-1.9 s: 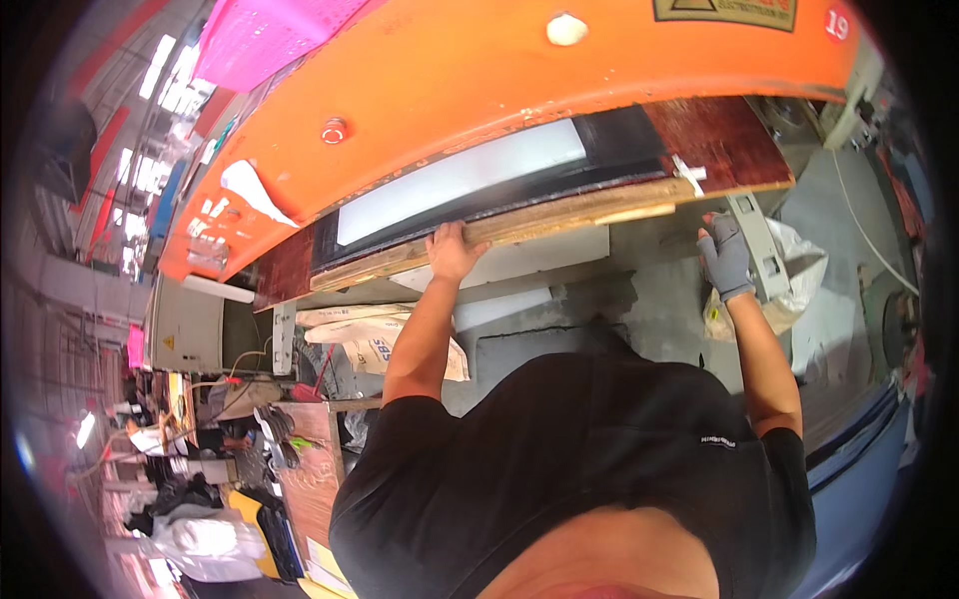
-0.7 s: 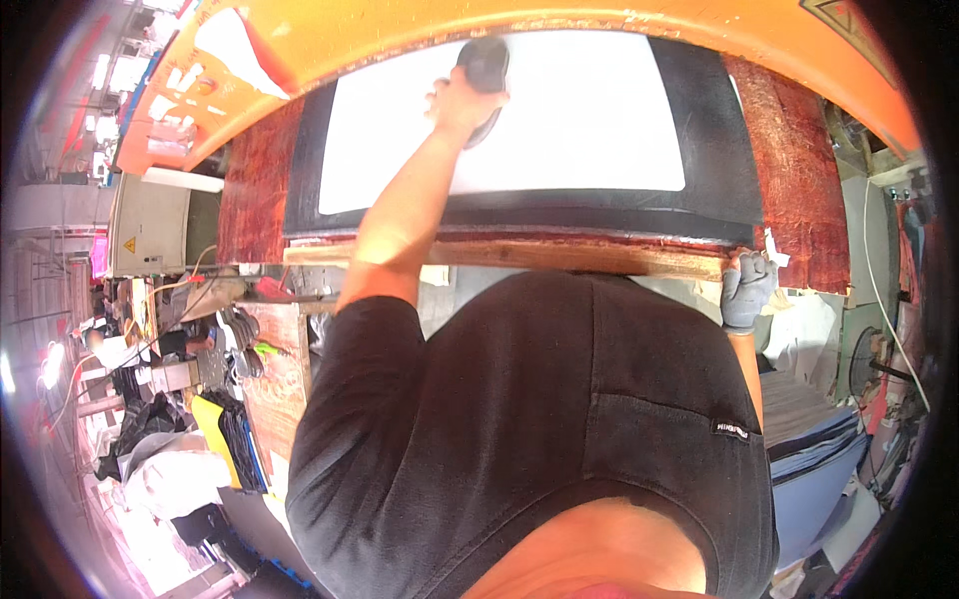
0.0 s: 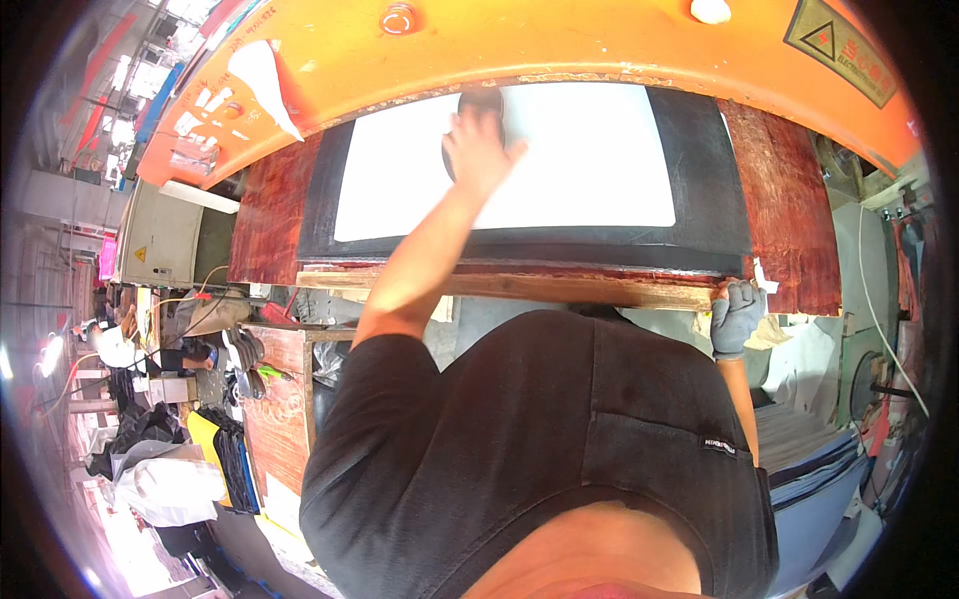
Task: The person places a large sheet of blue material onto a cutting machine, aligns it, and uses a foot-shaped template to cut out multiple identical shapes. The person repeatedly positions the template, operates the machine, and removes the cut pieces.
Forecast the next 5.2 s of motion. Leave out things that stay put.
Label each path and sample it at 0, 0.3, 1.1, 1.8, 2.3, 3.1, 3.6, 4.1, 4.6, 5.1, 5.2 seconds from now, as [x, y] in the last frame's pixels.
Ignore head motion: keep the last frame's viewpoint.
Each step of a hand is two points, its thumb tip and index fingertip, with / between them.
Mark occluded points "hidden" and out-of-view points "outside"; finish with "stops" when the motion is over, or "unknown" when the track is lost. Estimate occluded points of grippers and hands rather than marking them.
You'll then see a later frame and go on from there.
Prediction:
red-brown wooden sliding tray: [517, 271] [513, 270] [513, 236] [590, 259] [638, 253] stops
left hand: [525, 158]/[496, 124] [568, 290]/[565, 284] [574, 239]/[565, 241] [585, 250]/[580, 245] [597, 261]/[599, 236] [718, 392]/[737, 373] [719, 381]/[725, 366] [711, 374]/[713, 369] [704, 371]/[709, 367] stops
right hand: [722, 293]/[725, 289] [724, 290]/[728, 288] [718, 267]/[725, 258] [705, 406]/[717, 401] [750, 427]/[750, 422] [882, 305]/[880, 304] [900, 293]/[900, 293] [902, 290]/[902, 290] [904, 292]/[899, 290] [888, 292]/[882, 292] [886, 292]/[880, 293]

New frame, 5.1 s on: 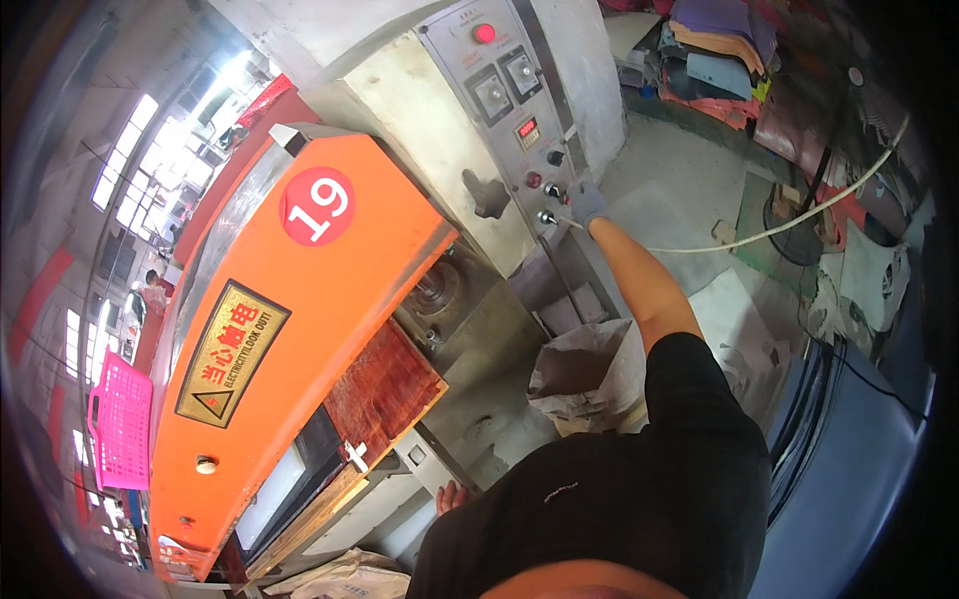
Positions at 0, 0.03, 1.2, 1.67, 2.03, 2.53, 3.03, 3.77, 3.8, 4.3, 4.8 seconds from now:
black star-shaped knob: [490, 198] [490, 198] [490, 198] [490, 198] [490, 198] [490, 198] [490, 198] [490, 198] [490, 198] [489, 173] [501, 164]
left hand: [473, 498]/[466, 490] [472, 498]/[465, 490] [478, 505]/[473, 491] [478, 503]/[472, 490] [477, 502]/[471, 490] [476, 499]/[469, 489] [492, 495]/[480, 484] stops
right hand: [566, 183]/[572, 190] [566, 188]/[573, 194] [546, 221]/[558, 222] [551, 209]/[562, 210] [554, 190]/[562, 194] [551, 189]/[554, 192] [587, 181]/[581, 179] [543, 173]/[543, 175] [539, 172]/[540, 176] [476, 154]/[488, 163] [485, 175]/[511, 152]

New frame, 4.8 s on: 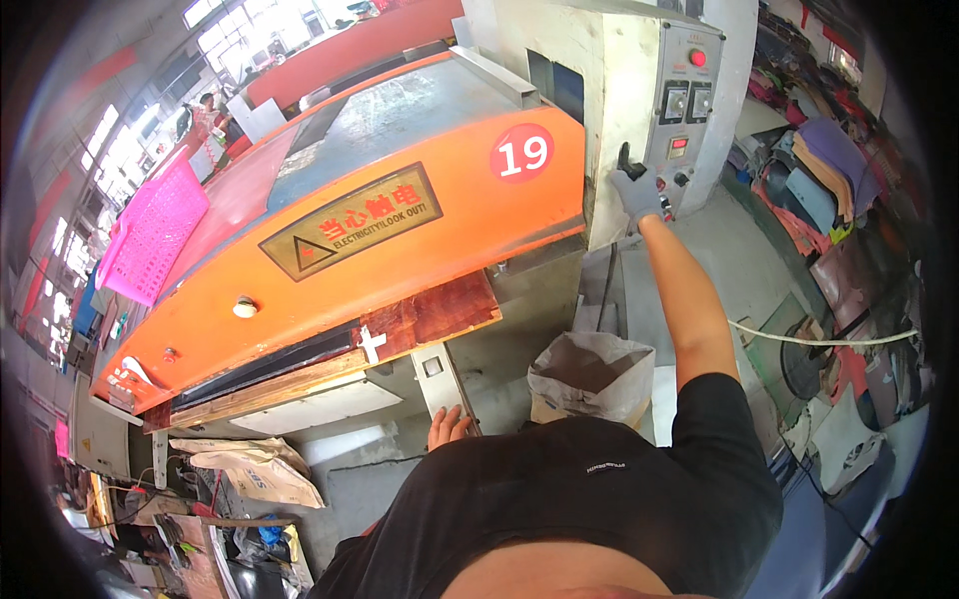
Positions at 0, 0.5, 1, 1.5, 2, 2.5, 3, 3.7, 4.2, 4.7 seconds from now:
left hand: [472, 435]/[466, 419] [523, 354]/[519, 321] [643, 200]/[649, 184] [635, 231]/[623, 192] [491, 391]/[492, 365] [506, 397]/[502, 377] [504, 394]/[501, 377] [516, 374]/[513, 357] [594, 173]/[622, 206] [603, 162]/[621, 209]
right hand: [612, 174]/[635, 169] [606, 174]/[626, 173] [597, 178]/[616, 175] [614, 194]/[613, 175] [624, 227]/[636, 213] [593, 229]/[596, 212] [630, 198]/[636, 191] [614, 175]/[639, 168] [608, 180]/[623, 181] [608, 166]/[607, 187]

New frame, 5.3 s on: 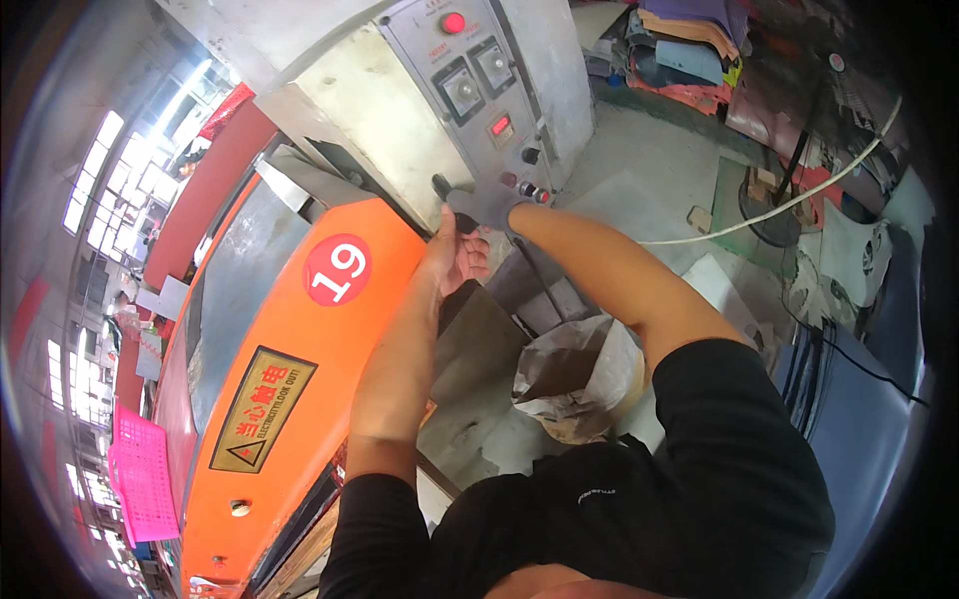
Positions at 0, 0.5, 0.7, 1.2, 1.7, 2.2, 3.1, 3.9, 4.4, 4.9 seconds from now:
red-brown wooden sliding tray: [307, 547] [307, 547] [307, 547] [307, 547] [307, 547] [307, 547] [307, 547] [281, 588] [291, 572] [289, 596]
left hand: [438, 204]/[479, 236] [443, 197]/[478, 238] [442, 196]/[479, 236] [497, 399]/[484, 382] [493, 484]/[483, 479] [495, 486]/[484, 480] [508, 475]/[499, 471] [317, 529]/[303, 528] [314, 526]/[316, 526] [328, 563]/[327, 564]
right hand: [441, 196]/[464, 218] [445, 197]/[453, 221] [443, 198]/[455, 225] [519, 210]/[523, 210] [527, 199]/[531, 204] [544, 233]/[544, 241] [544, 247]/[547, 240] [365, 501]/[353, 486] [343, 488]/[349, 479] [358, 528]/[361, 523]

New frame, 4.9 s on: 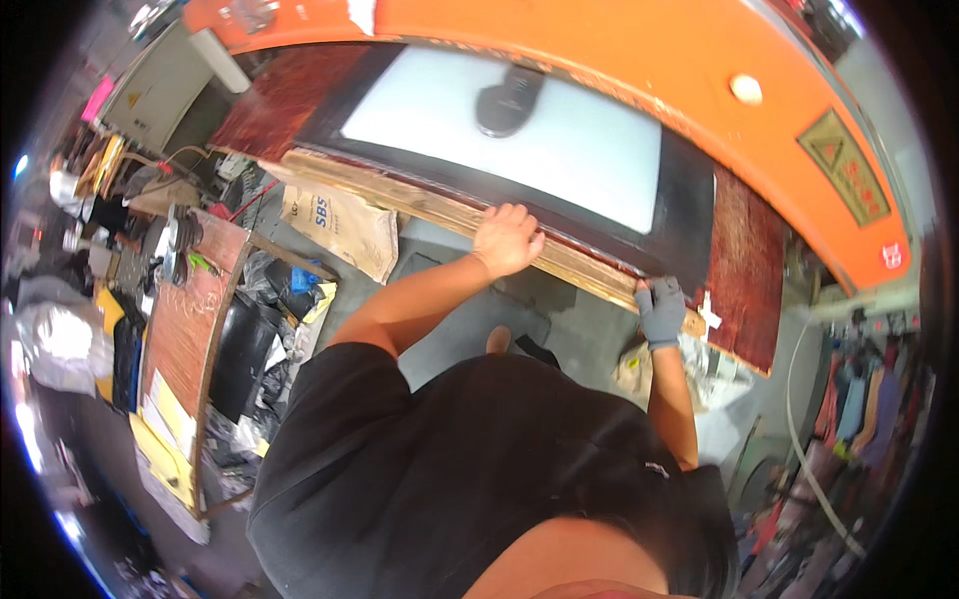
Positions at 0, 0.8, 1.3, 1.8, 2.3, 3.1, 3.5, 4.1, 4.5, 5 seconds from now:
sole-shaped cutting die: [511, 99] [511, 99] [511, 99] [511, 99] [511, 99] [511, 99] [511, 99] [511, 99] [492, 81] [524, 70]
red-brown wooden sliding tray: [491, 213] [444, 206] stops
black cutting mat: [494, 189] [451, 200] [471, 215] [465, 219] [456, 209] [456, 211] [589, 221] stops
left hand: [540, 235]/[527, 229] [316, 151]/[299, 143] [285, 152]/[263, 164] [285, 151]/[260, 159] [280, 147]/[264, 160] [273, 152]/[260, 165] [309, 126]/[298, 112] [413, 156]/[411, 129] [415, 153]/[410, 126] unknown
right hand: [640, 285]/[647, 287] [653, 269]/[665, 260] [716, 277]/[735, 298] [721, 276]/[735, 293] [697, 262]/[692, 275] [697, 279]/[688, 296] [673, 219]/[682, 229] [561, 82]/[565, 92] [473, 84]/[527, 77] [543, 52]/[536, 68]

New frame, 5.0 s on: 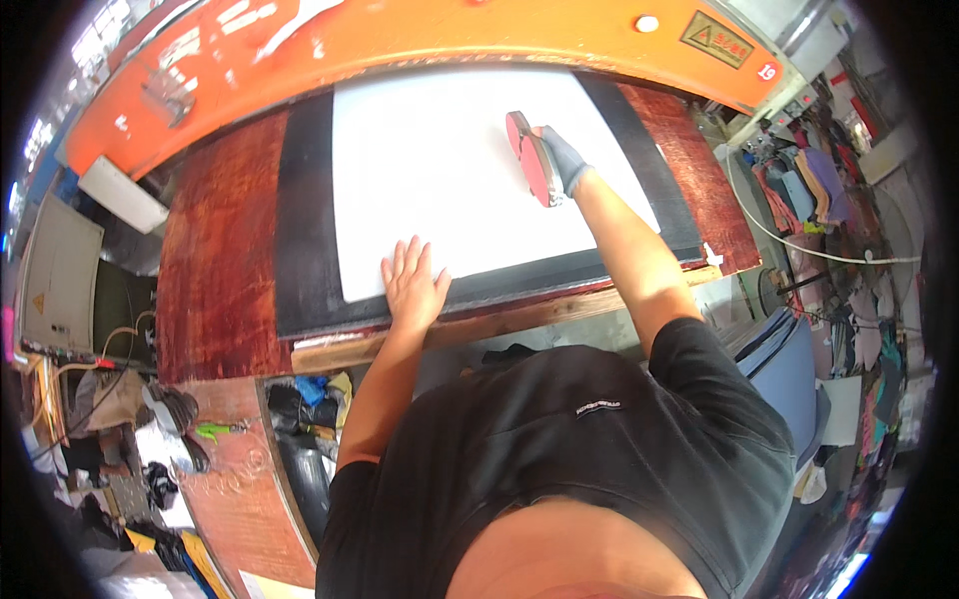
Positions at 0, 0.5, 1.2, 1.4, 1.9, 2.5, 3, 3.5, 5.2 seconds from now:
sole-shaped cutting die: [533, 159] [682, 191] [696, 208] [696, 208] [696, 208] [696, 208] [696, 208] hidden hidden
right hand: [531, 131]/[519, 145] [665, 182]/[678, 177] [698, 298]/[710, 290] [707, 371]/[714, 369] [682, 434]/[687, 430] [658, 583]/[654, 582] [670, 582]/[665, 584] [715, 559]/[710, 561] [810, 453]/[806, 454]

